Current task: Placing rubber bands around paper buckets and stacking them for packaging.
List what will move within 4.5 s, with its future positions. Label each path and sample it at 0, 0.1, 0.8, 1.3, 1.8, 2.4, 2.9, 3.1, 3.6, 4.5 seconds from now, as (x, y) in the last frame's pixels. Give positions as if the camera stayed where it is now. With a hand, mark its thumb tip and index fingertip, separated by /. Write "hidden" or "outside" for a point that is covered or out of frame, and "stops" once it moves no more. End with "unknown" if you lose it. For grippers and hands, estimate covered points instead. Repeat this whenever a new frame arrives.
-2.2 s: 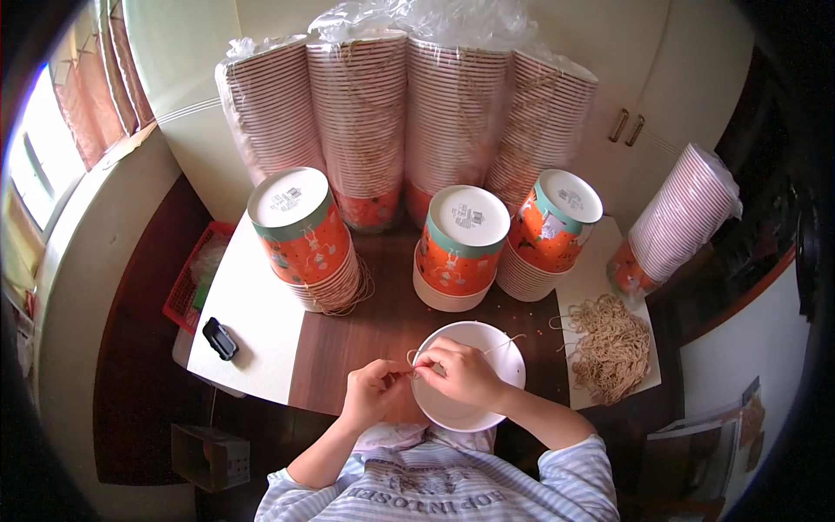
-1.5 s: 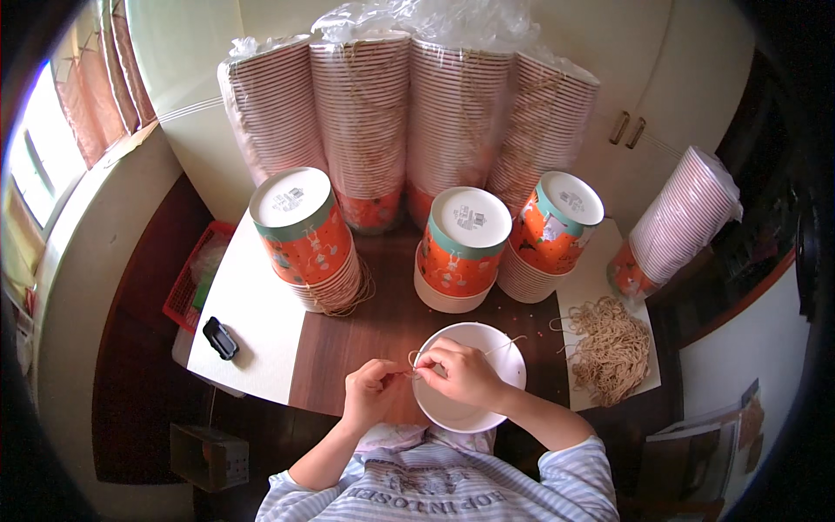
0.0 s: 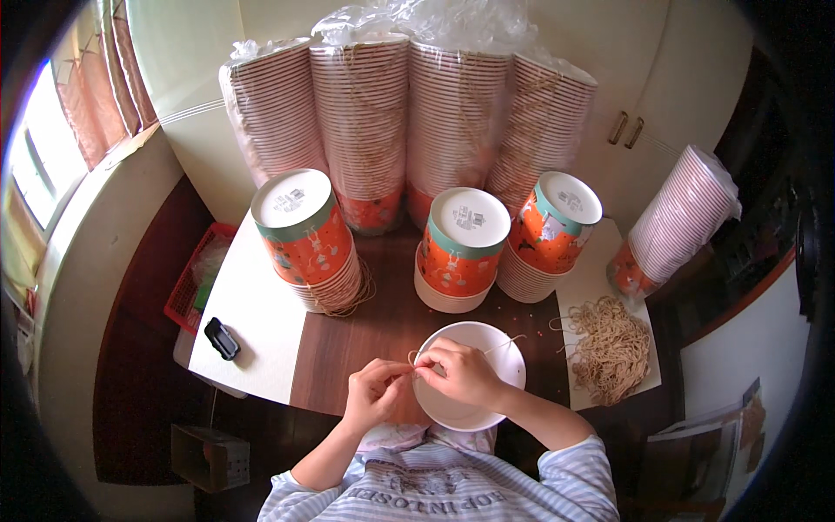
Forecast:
orange printed paper bucket: (468, 378) (469, 378) (469, 379) (468, 380) (469, 380) (469, 378) (470, 377) (464, 372) (473, 347) (473, 348)
piece of tan twine: (414, 367) (415, 367) (416, 374) (419, 371) (421, 369) (417, 369) (421, 372) (408, 392) (425, 392) (426, 402)
left hand: (408, 380)/(408, 369) (411, 379)/(410, 369) (403, 375)/(406, 357) (409, 370)/(409, 357) (414, 374)/(410, 369) (398, 354)/(390, 358) (400, 355)/(394, 359) (385, 369)/(380, 370) (396, 397)/(398, 397) (420, 404)/(422, 407)
right hand: (421, 371)/(423, 365) (421, 370)/(424, 364) (426, 374)/(428, 363) (425, 374)/(424, 370) (431, 369)/(430, 364) (431, 375)/(436, 372) (435, 382)/(437, 379) (433, 424)/(437, 416) (437, 420)/(442, 420) (424, 437)/(423, 436)

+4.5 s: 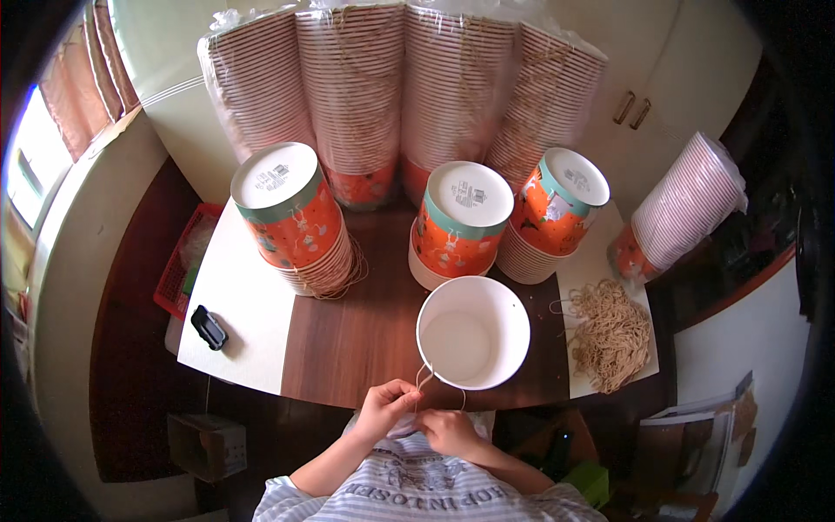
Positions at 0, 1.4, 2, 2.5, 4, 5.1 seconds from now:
orange printed paper bucket: (472, 333) (505, 360) (493, 353) (496, 341) (488, 328) (488, 328)
piece of tan twine: (423, 389) (427, 401) (444, 413) (461, 401) (511, 398) (538, 315)
left hand: (416, 393)/(418, 395) (445, 366)/(439, 364) (447, 395)/(445, 389) (457, 389)/(458, 375) (472, 420)/(477, 424) (445, 349)/(442, 344)
right hand: (420, 425)/(419, 424) (417, 442)/(423, 440) (458, 444)/(464, 443) (462, 437)/(464, 436) (599, 332)/(587, 326) (513, 313)/(499, 309)

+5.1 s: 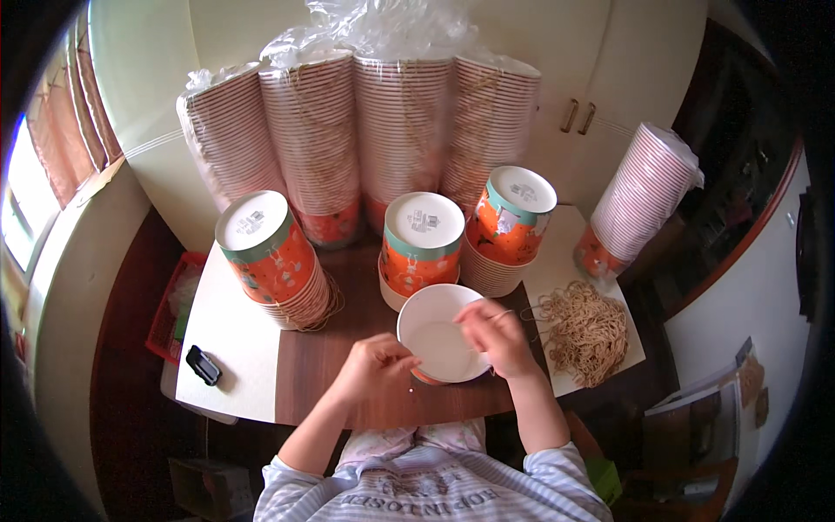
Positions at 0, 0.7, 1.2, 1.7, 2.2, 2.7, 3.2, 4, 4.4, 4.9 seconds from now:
orange printed paper bucket: (445, 334) (450, 334) (451, 336) (449, 336) (451, 346) (473, 346) (480, 347) (476, 345) stops
piece of tan twine: (493, 317) (424, 296) (425, 298) (421, 297) (412, 310) (435, 342) (464, 325) (423, 366) (427, 345) (424, 350)
left hand: (417, 361)/(415, 358) (411, 291)/(414, 294) (410, 294)/(414, 295) (408, 297)/(411, 296) (405, 318)/(408, 312) (388, 368)/(399, 367) (440, 347)/(440, 335) (423, 344)/(423, 343) (423, 351)/(418, 335) (416, 360)/(412, 346)
right hand: (469, 319)/(456, 317) (429, 299)/(430, 298) (430, 302)/(433, 301) (426, 303)/(429, 302) (420, 315)/(417, 312) (446, 355)/(427, 332) (451, 335)/(439, 313) (425, 385)/(428, 382) (428, 356)/(430, 337) (431, 351)/(438, 339)

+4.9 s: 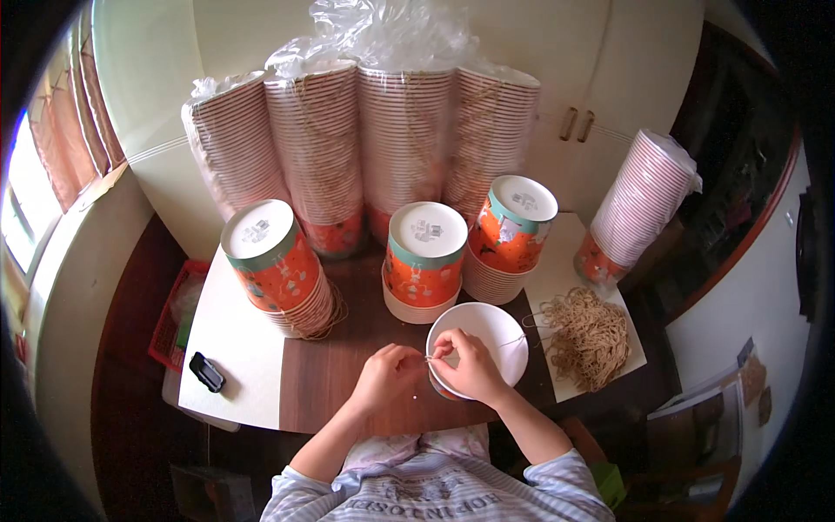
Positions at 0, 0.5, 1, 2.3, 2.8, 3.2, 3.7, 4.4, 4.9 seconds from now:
piece of tan twine: (428, 358) (429, 357) (431, 358) (425, 363) (426, 361) (421, 359) (424, 366) (435, 358) (414, 390)
left hand: (420, 367)/(416, 353) (419, 360)/(420, 350) (424, 362)/(426, 353) (414, 363)/(418, 352) (419, 362)/(418, 361) (406, 347)/(405, 351) (410, 356)/(408, 353) (413, 369)/(409, 364) (407, 375)/(406, 374)
right hand: (434, 358)/(441, 346) (436, 360)/(442, 346) (435, 359)/(442, 345) (435, 359)/(435, 356) (436, 358)/(437, 357) (438, 361)/(441, 360) (435, 363)/(438, 363) (450, 351)/(459, 342) (420, 415)/(417, 407)

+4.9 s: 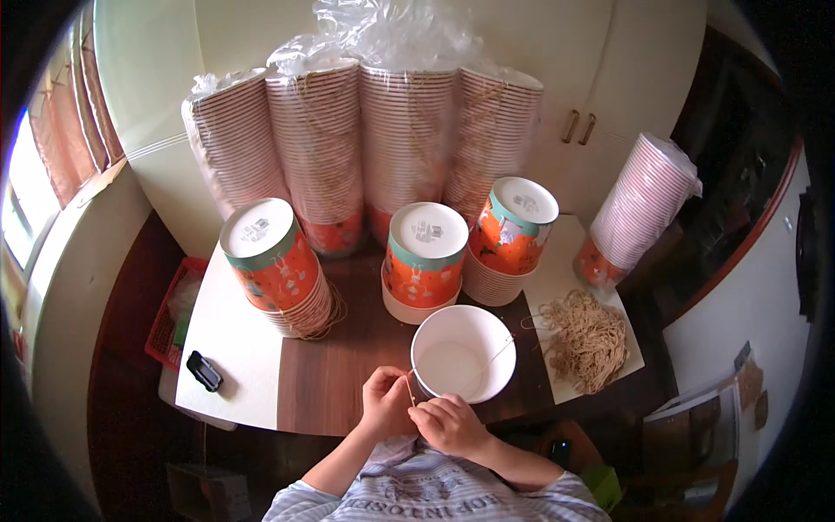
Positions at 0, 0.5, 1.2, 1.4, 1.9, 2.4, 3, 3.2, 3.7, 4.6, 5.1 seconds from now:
orange printed paper bucket: (463, 355) (447, 338) (449, 341) (450, 341) (462, 337) (470, 331) (389, 406) (350, 363) (257, 210) (278, 248) (278, 249)
piece of tan twine: (412, 391) (430, 390) (427, 389) (426, 393) (437, 382) (442, 375) (417, 360) hidden hidden hidden hidden
left hand: (405, 376)/(404, 375) (412, 388)/(412, 385) (423, 391)/(427, 394) (420, 382)/(423, 385) (429, 372)/(428, 372) (433, 362)/(427, 367) (340, 359)/(349, 344) (275, 330)/(287, 328) (220, 233)/(229, 238) (245, 273)/(248, 278) (248, 276)/(250, 281)
right hand: (418, 417)/(415, 408) (432, 410)/(430, 401) (436, 408)/(437, 407) (436, 413)/(436, 414) (434, 408)/(436, 411) (442, 395)/(445, 395) (447, 358)/(444, 351) (397, 284)/(386, 295) (309, 211)/(305, 217) (319, 246)/(315, 244) (322, 251)/(317, 247)

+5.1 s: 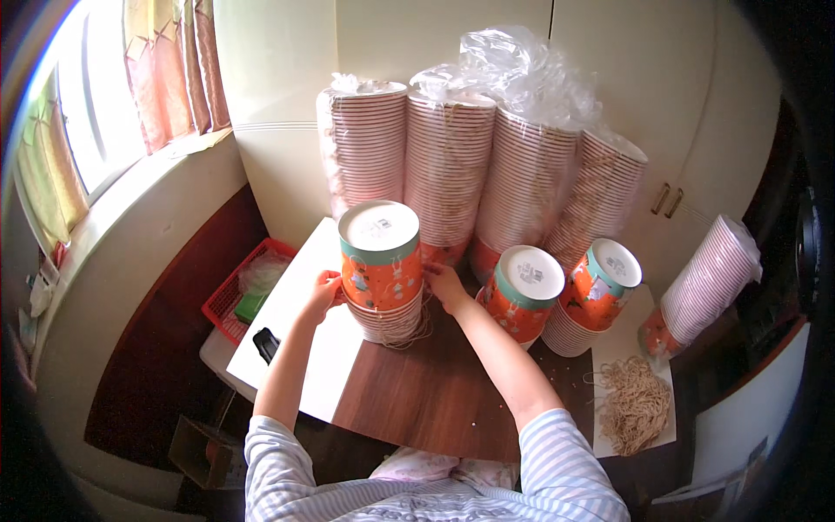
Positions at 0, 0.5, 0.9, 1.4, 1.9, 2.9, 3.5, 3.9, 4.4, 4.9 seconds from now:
orange printed paper bucket: (522, 292) (522, 292) (522, 292) (522, 292) (520, 295) (553, 258) (564, 355) (525, 384) (459, 429) (471, 430)
left hand: (343, 273)/(343, 278) (342, 276)/(341, 282) (340, 276)/(339, 283) (335, 311)/(336, 314) (478, 366)/(481, 341) (482, 359)/(490, 340) (504, 371)/(507, 339) (484, 362)/(484, 338) (488, 387)/(479, 380) (487, 390)/(480, 383)
right hand: (421, 269)/(416, 264) (420, 268)/(413, 263) (418, 269)/(412, 265) (472, 293)/(477, 271) (522, 295)/(527, 295) (583, 249)/(586, 252) (621, 344)/(611, 342) (565, 374)/(550, 369) (500, 415)/(492, 413) (509, 394)/(496, 384)

